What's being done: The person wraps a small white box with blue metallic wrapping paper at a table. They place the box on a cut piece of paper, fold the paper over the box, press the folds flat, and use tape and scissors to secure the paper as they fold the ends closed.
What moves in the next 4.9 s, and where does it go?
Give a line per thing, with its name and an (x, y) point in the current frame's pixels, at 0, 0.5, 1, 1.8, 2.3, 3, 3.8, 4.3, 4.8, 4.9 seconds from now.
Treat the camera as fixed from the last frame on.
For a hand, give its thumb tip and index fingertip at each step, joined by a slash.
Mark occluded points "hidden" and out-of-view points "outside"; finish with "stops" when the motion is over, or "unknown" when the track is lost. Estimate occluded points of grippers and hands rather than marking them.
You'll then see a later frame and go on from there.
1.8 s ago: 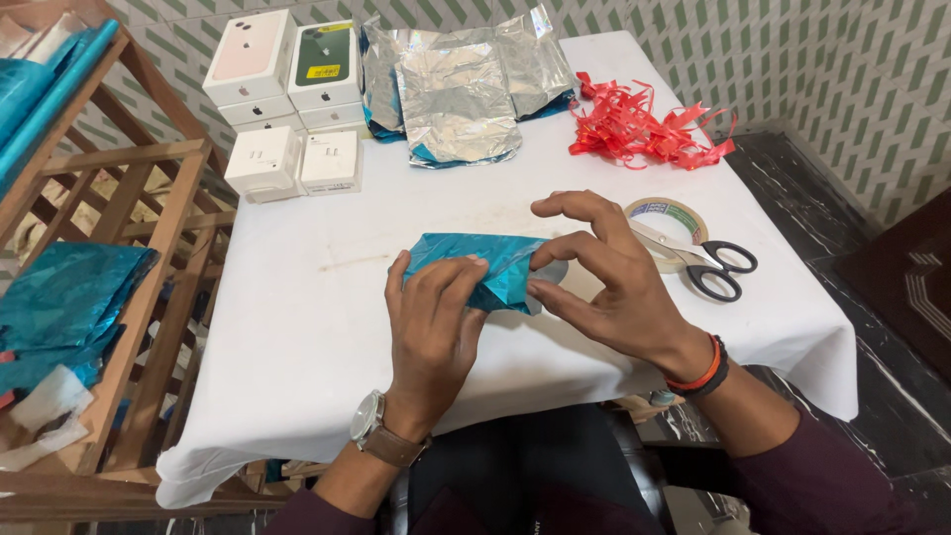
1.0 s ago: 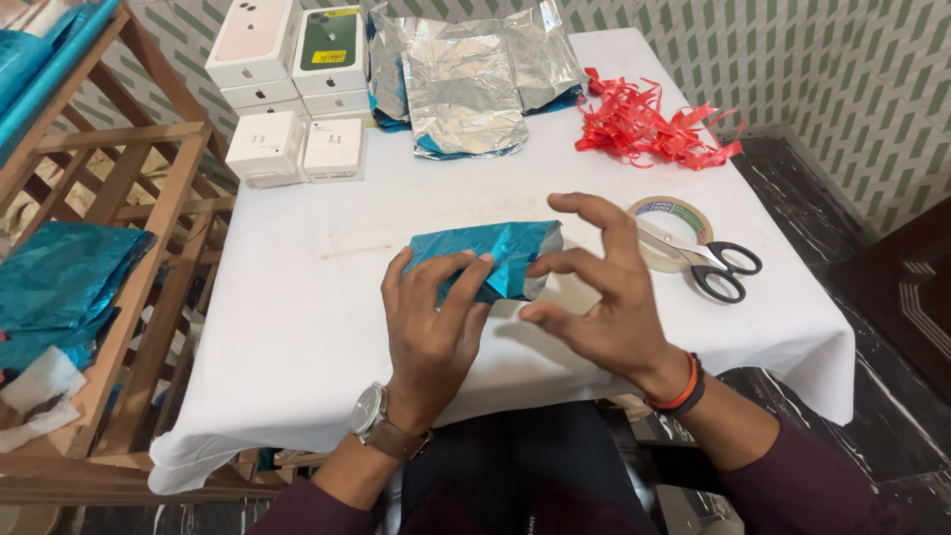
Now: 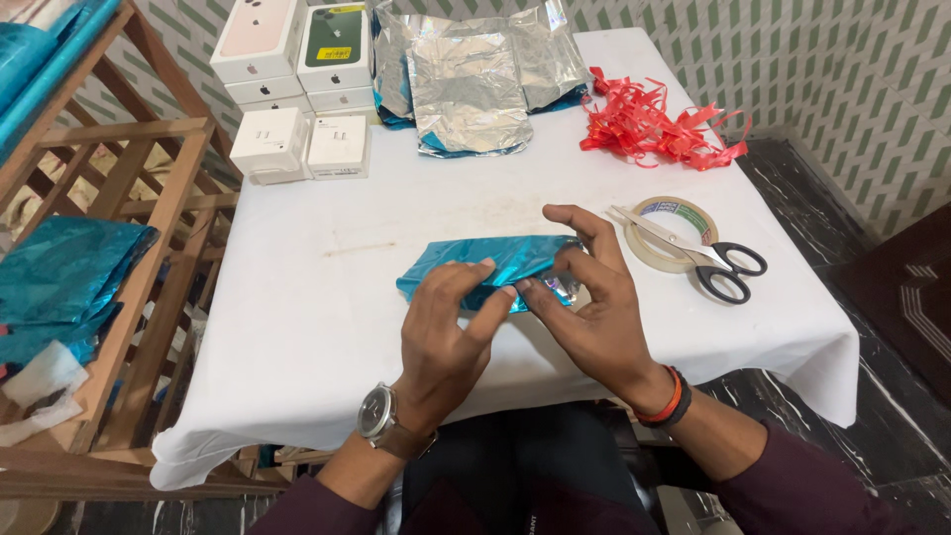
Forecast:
left hand: (500, 295)/(509, 284) (498, 308)/(516, 294) (491, 297)/(509, 285) (488, 306)/(474, 283) (486, 307)/(486, 281) (478, 307)/(488, 287) (473, 311)/(480, 282) (483, 314)/(494, 294) (501, 316)/(493, 299) (501, 313)/(493, 298)
right hand: (524, 290)/(542, 287) (543, 282)/(564, 235) (601, 239)/(607, 221) (550, 296)/(573, 256) (545, 296)/(545, 271) (541, 299)/(519, 273) (529, 310)/(514, 289) (527, 314)/(512, 295) (523, 311)/(517, 292) (519, 309)/(523, 284)

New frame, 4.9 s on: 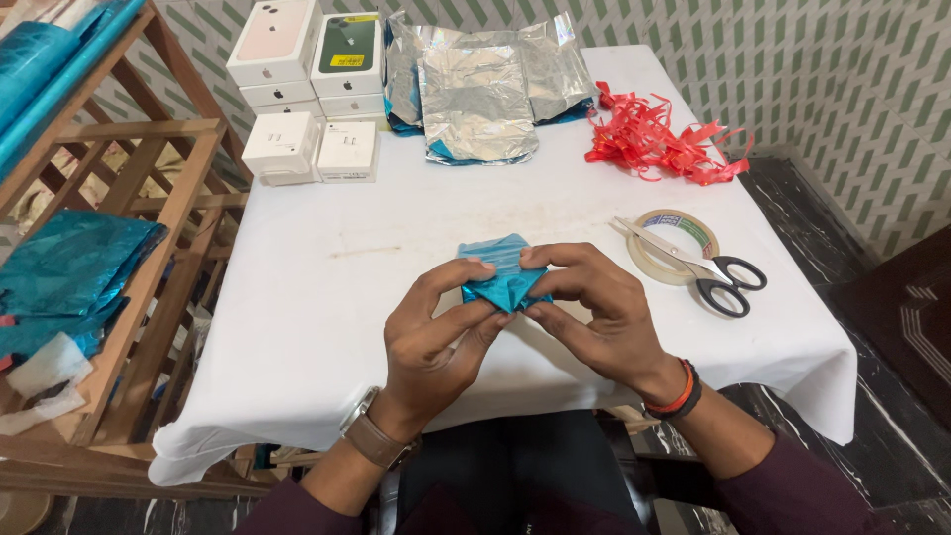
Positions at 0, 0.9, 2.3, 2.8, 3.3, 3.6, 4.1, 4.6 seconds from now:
small box wrapped in blue metallic paper: (502, 273) (497, 264) (501, 279) (537, 240) (508, 253) (496, 255) (493, 244) (486, 244)
left hand: (512, 318)/(506, 303) (498, 313)/(505, 298) (431, 276)/(438, 272) (499, 300)/(494, 313) (499, 294)/(484, 304) (501, 269)/(476, 219) (493, 262)/(450, 200) (482, 267)/(455, 200)
right hand: (530, 315)/(535, 290) (534, 310)/(521, 291) (483, 360)/(489, 305) (529, 286)/(567, 245) (516, 301)/(540, 271) (517, 286)/(512, 257) (546, 232)/(575, 178) (448, 243)/(495, 223)

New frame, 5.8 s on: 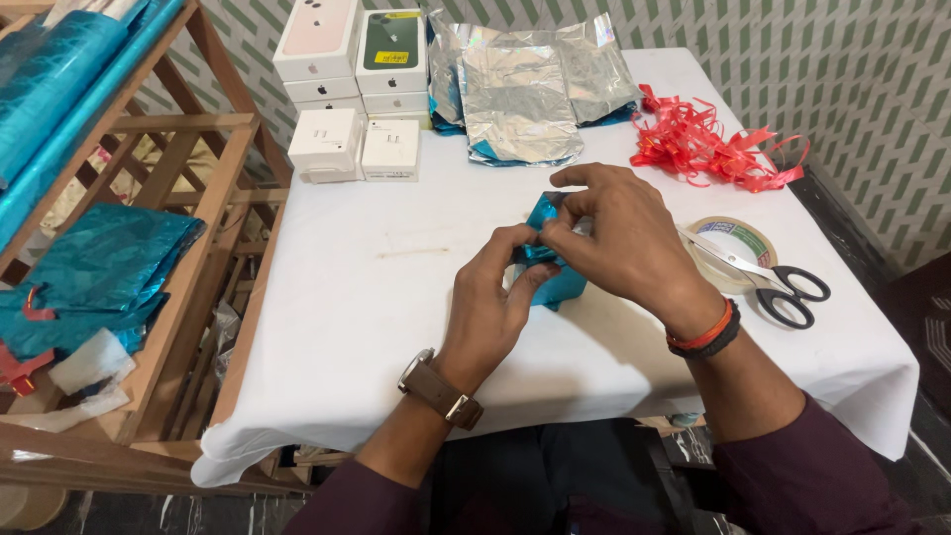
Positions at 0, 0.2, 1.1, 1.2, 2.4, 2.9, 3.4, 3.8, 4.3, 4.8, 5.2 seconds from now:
small box wrapped in blue metallic paper: (550, 256) (555, 254) (567, 258) stops
left hand: (544, 265)/(536, 237) (552, 266)/(540, 242) (560, 272)/(554, 244) (559, 271)/(552, 245) (558, 269)/(559, 249) (565, 258)/(567, 244) (565, 263)/(568, 227) (563, 252)/(527, 199) (510, 267)/(523, 244) (559, 268)/(560, 241) (555, 253)/(556, 247)
right hand: (552, 226)/(570, 239) (557, 213)/(577, 220) (600, 274)/(604, 232) (599, 273)/(597, 232) (593, 259)/(575, 248) (595, 246)/(579, 249) (595, 252)/(579, 251) (592, 251)/(577, 248) (592, 249)/(577, 250) (593, 250)/(578, 250) (589, 251)/(577, 240)

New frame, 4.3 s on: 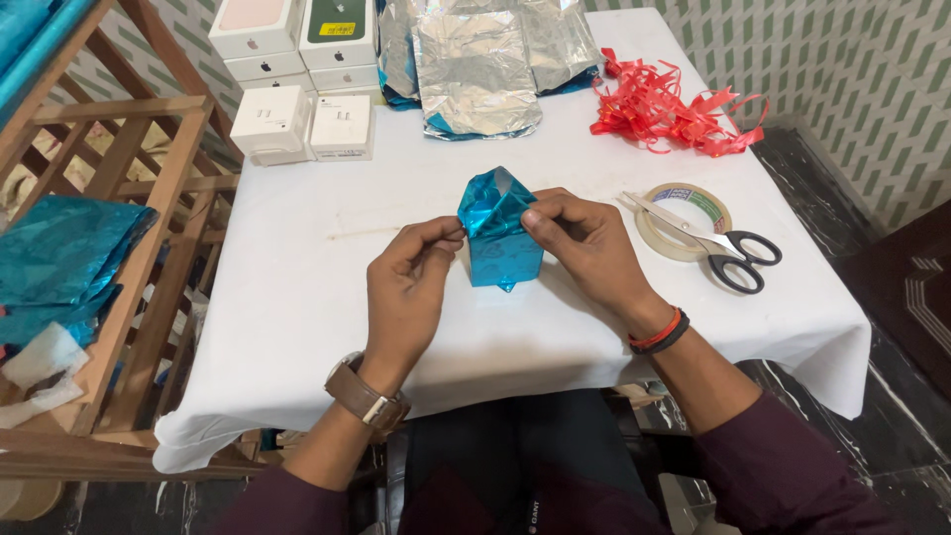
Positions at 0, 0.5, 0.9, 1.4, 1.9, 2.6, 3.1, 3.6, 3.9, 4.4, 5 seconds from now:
left hand: (447, 244)/(460, 219) (491, 242)/(493, 215) (491, 227)/(494, 221) (487, 216)/(485, 198) (467, 212)/(476, 214) (480, 195)/(472, 225) (491, 214)/(494, 214) (500, 211)/(499, 217) (500, 211)/(503, 211) (493, 213)/(499, 208) (498, 220)/(503, 210)
right hand: (530, 222)/(518, 223) (531, 223)/(518, 224) (528, 224)/(517, 213) (522, 212)/(514, 186) (519, 214)/(507, 193) (499, 211)/(494, 210) (535, 192)/(512, 210) (522, 208)/(516, 212) (524, 207)/(518, 203) stops

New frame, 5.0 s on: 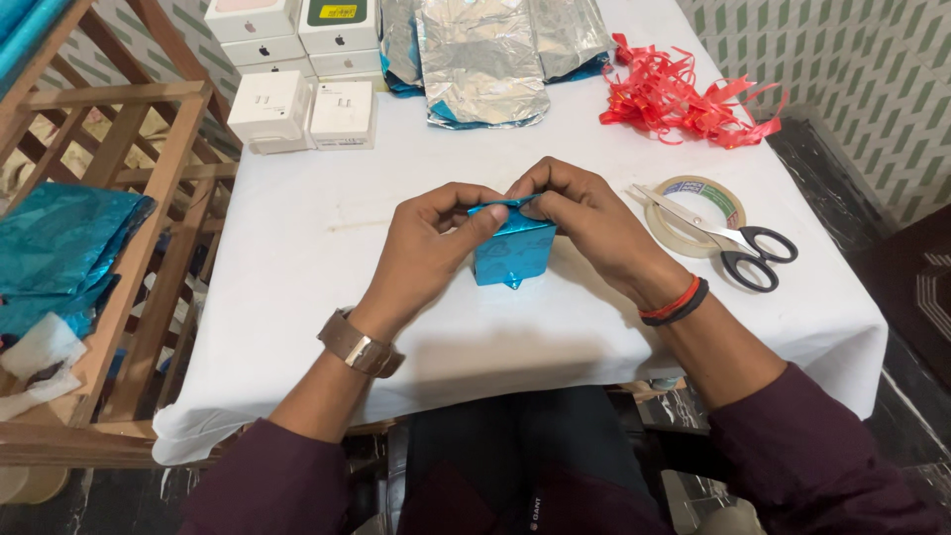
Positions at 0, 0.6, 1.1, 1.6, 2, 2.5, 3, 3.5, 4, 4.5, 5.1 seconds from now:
small box wrapped in blue metallic paper: (513, 241) (510, 242) (519, 232) (506, 228) (501, 225) (497, 223) (495, 225) (491, 226) (496, 227) stops
black-handled scissors: (724, 241) (724, 241) (724, 241) (724, 241) (724, 241) (679, 218) (692, 217) (645, 280) (590, 322) (594, 321) (630, 317)
roll of clear tape: (695, 215) (695, 215) (695, 215) (695, 215) (695, 215) (695, 215) (675, 214) (624, 234) (576, 267) (581, 266) (589, 276)
left hand: (499, 217)/(504, 205) (512, 249)/(510, 207) (508, 233)/(522, 220) (498, 239)/(513, 211) (517, 281)/(513, 247) (518, 297)/(517, 258) (518, 296)/(510, 266) (522, 291)/(504, 242) (519, 285)/(518, 265) (522, 283)/(506, 276) (516, 279)/(504, 275)
right hand: (533, 205)/(519, 205) (535, 247)/(518, 208) (524, 252)/(520, 189) (525, 248)/(527, 205) (529, 253)/(525, 199) (672, 231)/(681, 205) (657, 243)/(692, 223) (627, 292)/(641, 264) (574, 330)/(585, 303) (579, 332)/(590, 306) (618, 334)/(617, 305)

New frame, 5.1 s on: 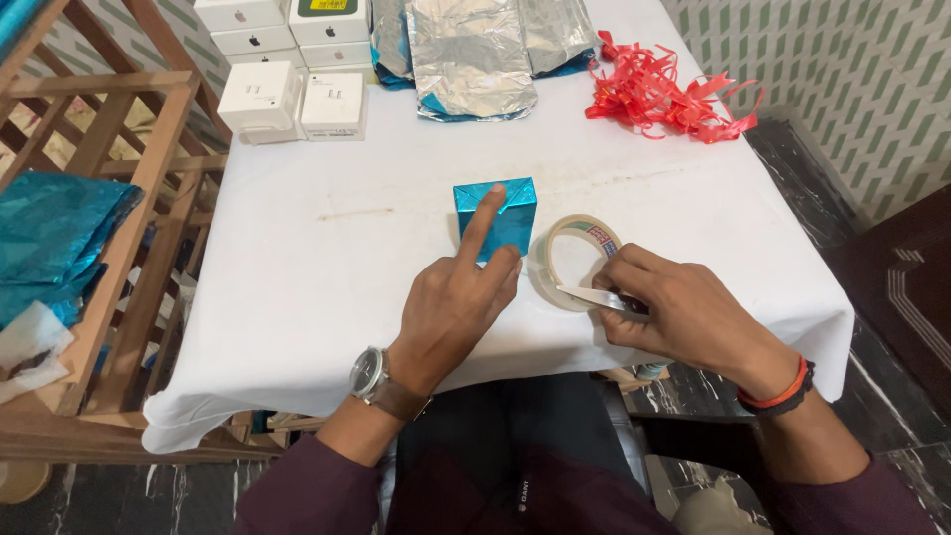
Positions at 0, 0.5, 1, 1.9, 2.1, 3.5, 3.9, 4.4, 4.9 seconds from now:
black-handled scissors: (617, 302) (624, 300) (714, 232) (657, 217) (656, 237) (588, 329) (621, 299) (688, 228) (700, 228)
roll of clear tape: (578, 262) (579, 262) (574, 263) (574, 263) (574, 263) (574, 263) (570, 269) (662, 225) (675, 209)
right hand: (606, 319)/(604, 291) (609, 320)/(608, 287) (707, 188)/(675, 195) (667, 228)/(638, 205) (703, 228)/(613, 229) (619, 304)/(538, 329) (582, 339)/(585, 308) (680, 260)/(690, 235) (677, 275)/(695, 196)

